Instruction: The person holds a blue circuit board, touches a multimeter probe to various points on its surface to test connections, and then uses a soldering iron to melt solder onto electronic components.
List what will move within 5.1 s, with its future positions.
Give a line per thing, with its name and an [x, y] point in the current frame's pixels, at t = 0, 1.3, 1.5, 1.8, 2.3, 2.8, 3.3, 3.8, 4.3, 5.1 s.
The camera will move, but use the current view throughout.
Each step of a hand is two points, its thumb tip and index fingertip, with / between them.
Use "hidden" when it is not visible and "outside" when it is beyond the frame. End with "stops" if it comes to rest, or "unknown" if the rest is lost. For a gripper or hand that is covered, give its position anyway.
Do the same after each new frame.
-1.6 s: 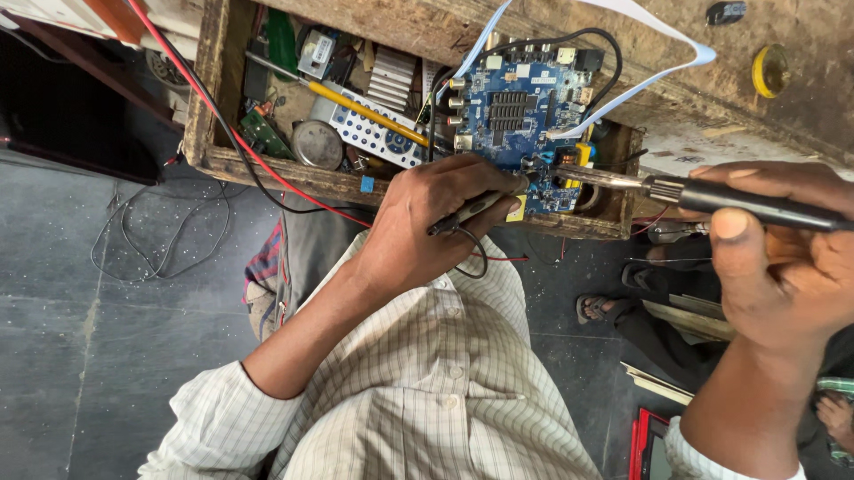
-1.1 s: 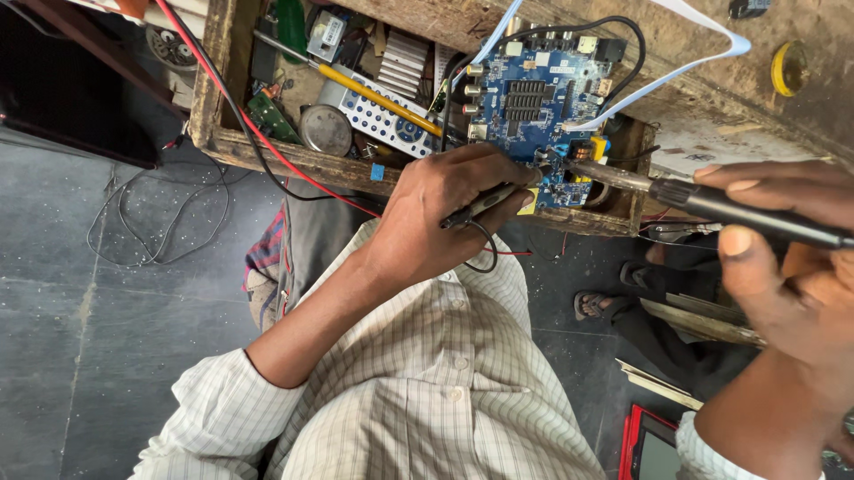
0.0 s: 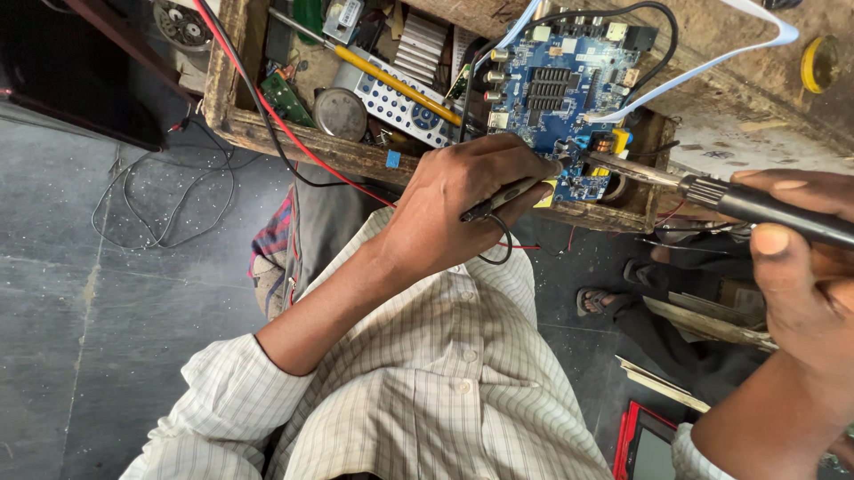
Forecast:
black-handled soldering iron: [738, 201] [737, 212] [731, 220] [686, 246] [735, 228] [777, 215] [777, 219] [725, 248] [710, 258] [719, 245]
right hand: [770, 231]/[777, 210] [760, 250]/[779, 225] [745, 256]/[772, 234] [689, 273]/[717, 250] [751, 272]/[776, 244] [835, 256]/[814, 233] [820, 253]/[807, 234] [741, 278]/[767, 252] [722, 288]/[738, 259] [733, 276]/[746, 245]

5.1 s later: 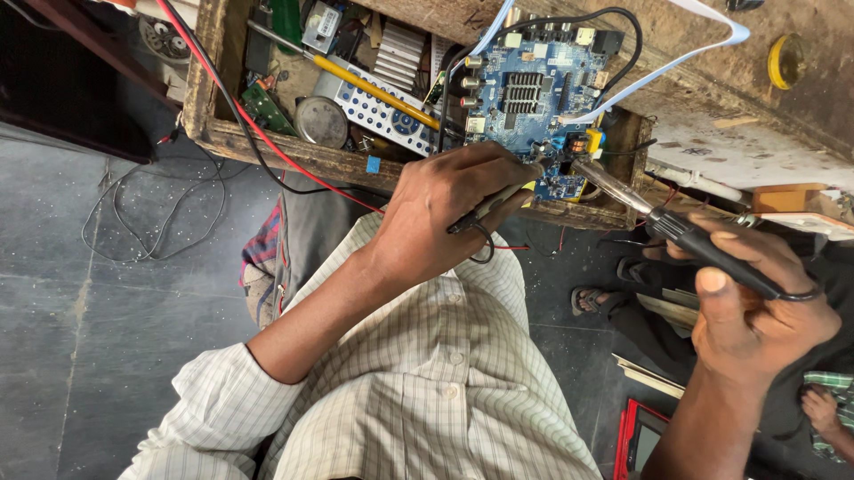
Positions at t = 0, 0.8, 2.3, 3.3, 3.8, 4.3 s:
black-handled soldering iron: [694, 240] [675, 254] [682, 247] [706, 261] [709, 232] [709, 204]
right hand: [708, 269]/[719, 239] [678, 278]/[696, 254] [686, 273]/[706, 243] [717, 292]/[739, 255] [728, 267]/[753, 232] [743, 239]/[756, 218]

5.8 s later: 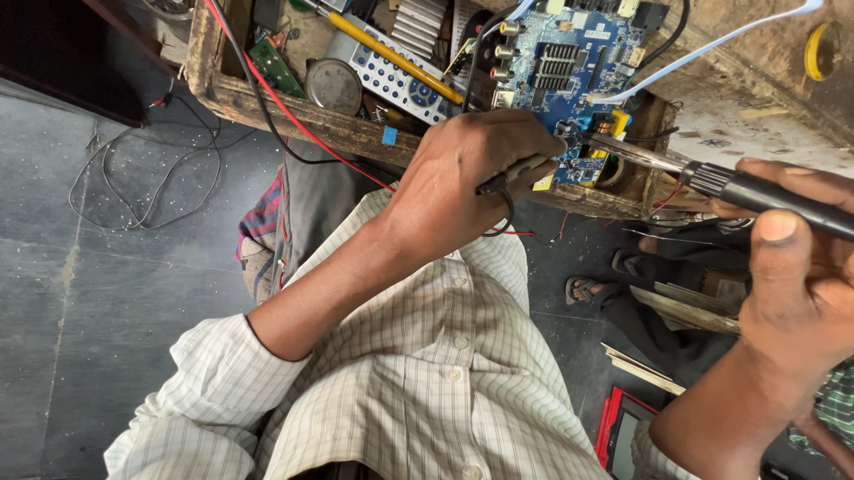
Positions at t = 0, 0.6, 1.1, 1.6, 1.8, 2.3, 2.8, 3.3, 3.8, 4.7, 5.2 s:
black-handled soldering iron: [742, 191] [737, 189] [738, 191] [737, 203] [739, 205] [736, 196] [770, 127] [774, 118] [772, 126] [749, 156] [735, 186]
left hand: [541, 172]/[553, 149] [526, 179]/[552, 152] [524, 181]/[547, 156] [526, 177]/[557, 151] [524, 177]/[557, 150] [522, 179]/[555, 152] [527, 178]/[556, 154] [517, 182]/[553, 154] [523, 180]/[553, 154] [499, 189]/[554, 145] [509, 185]/[557, 144]
right hand: [778, 225]/[783, 203] [773, 232]/[783, 205] [770, 237]/[775, 211] [759, 242]/[768, 219] [768, 243]/[775, 219] [770, 241]/[779, 216] [823, 147]/[792, 174] [804, 124]/[780, 144] [793, 132]/[776, 141] [776, 180]/[767, 159] [758, 219]/[758, 203]

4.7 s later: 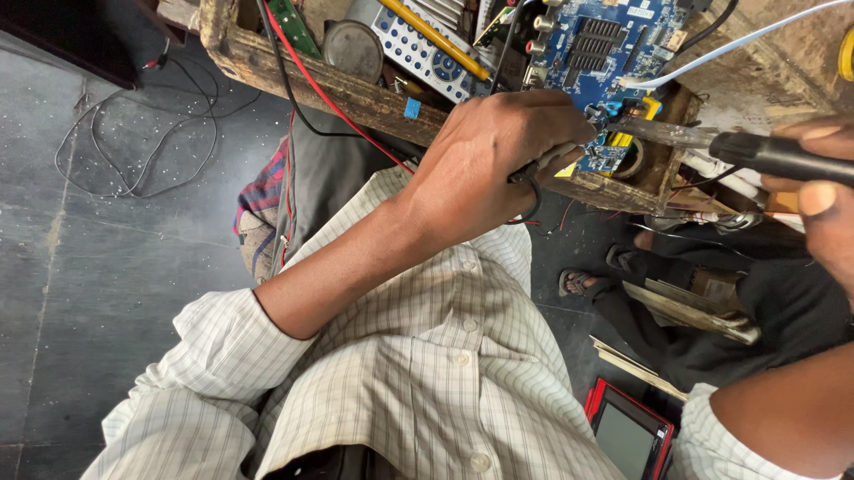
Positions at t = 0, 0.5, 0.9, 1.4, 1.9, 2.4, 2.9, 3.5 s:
black-handled soldering iron: [771, 156] [759, 185] [750, 197] [752, 203] [741, 207] [741, 205] [729, 213] [729, 219]
black multimeter probe: [542, 161] [542, 162] [543, 165] [535, 172] [530, 185] [526, 196] [525, 199] [525, 216]
left hand: [519, 177]/[581, 134] [530, 173]/[584, 133] [519, 182]/[584, 134] [547, 171]/[580, 146] [555, 172]/[583, 146] [553, 180]/[588, 152] [554, 186]/[589, 157] [545, 195]/[586, 165]
right hand: [798, 181]/[788, 160] [781, 219]/[780, 203] [782, 230]/[778, 210] [782, 240]/[788, 216] [762, 239]/[768, 217] [758, 233]/[769, 204] [741, 243]/[760, 211] [738, 250]/[757, 215]

